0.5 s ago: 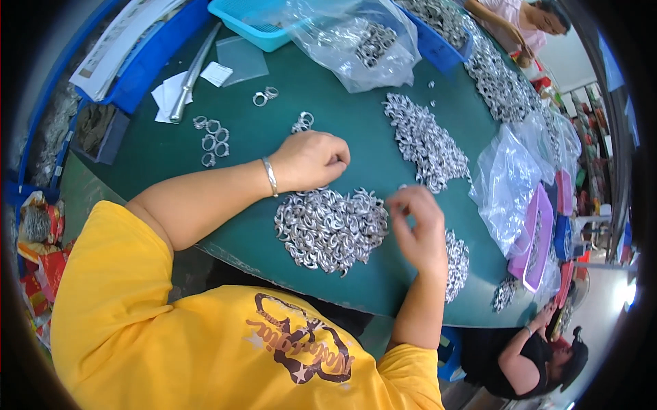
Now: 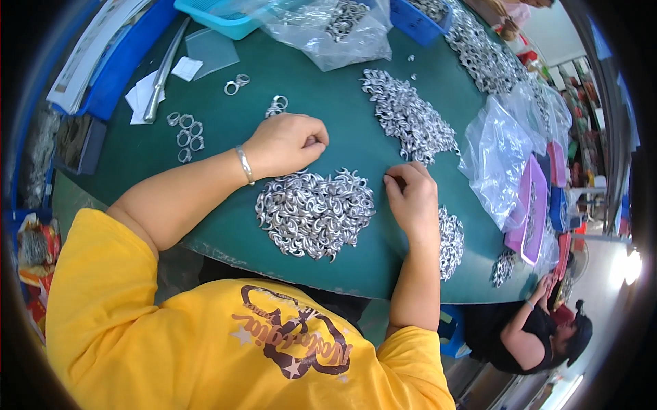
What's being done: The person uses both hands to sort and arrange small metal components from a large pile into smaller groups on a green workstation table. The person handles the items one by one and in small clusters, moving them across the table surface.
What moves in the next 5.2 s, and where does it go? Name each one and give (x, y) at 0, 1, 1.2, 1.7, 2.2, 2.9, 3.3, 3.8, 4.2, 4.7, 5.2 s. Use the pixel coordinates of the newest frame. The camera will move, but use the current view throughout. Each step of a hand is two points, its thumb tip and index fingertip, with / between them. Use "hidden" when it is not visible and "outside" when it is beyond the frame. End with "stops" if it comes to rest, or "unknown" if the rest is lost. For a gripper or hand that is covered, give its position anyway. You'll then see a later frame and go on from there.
curved silver metal piece: hidden (404, 177) (404, 177) (395, 183) (390, 195) hidden hidden hidden hidden hidden hidden
curved silver metal piece: hidden hidden (412, 166) (404, 171) (397, 177) (396, 179) (397, 188) hidden hidden hidden hidden
right hand: (389, 178)/(391, 173) (423, 179)/(411, 162) (424, 176)/(418, 162) (398, 189)/(400, 183) (396, 193)/(398, 189) (404, 181)/(405, 180) (407, 190)/(407, 188) (390, 171)/(393, 169) (399, 175)/(400, 170) (402, 165)/(394, 152) (406, 167)/(404, 162)

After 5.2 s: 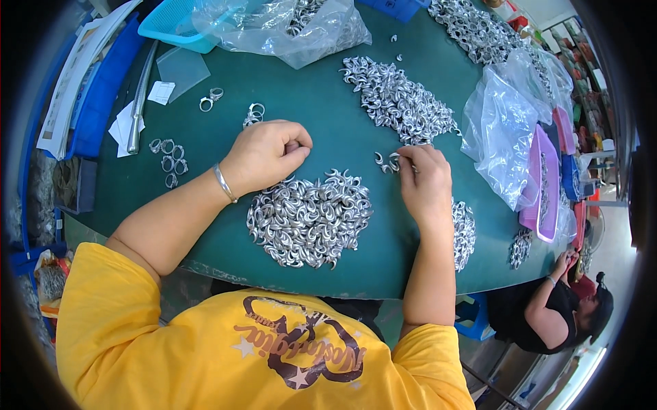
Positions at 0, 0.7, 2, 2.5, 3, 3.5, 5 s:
right hand: (405, 158)/(403, 153) (398, 189)/(398, 184) (409, 187)/(410, 183) (401, 187)/(405, 185) (398, 186)/(403, 184) (398, 189)/(400, 182) (392, 179)/(394, 173)

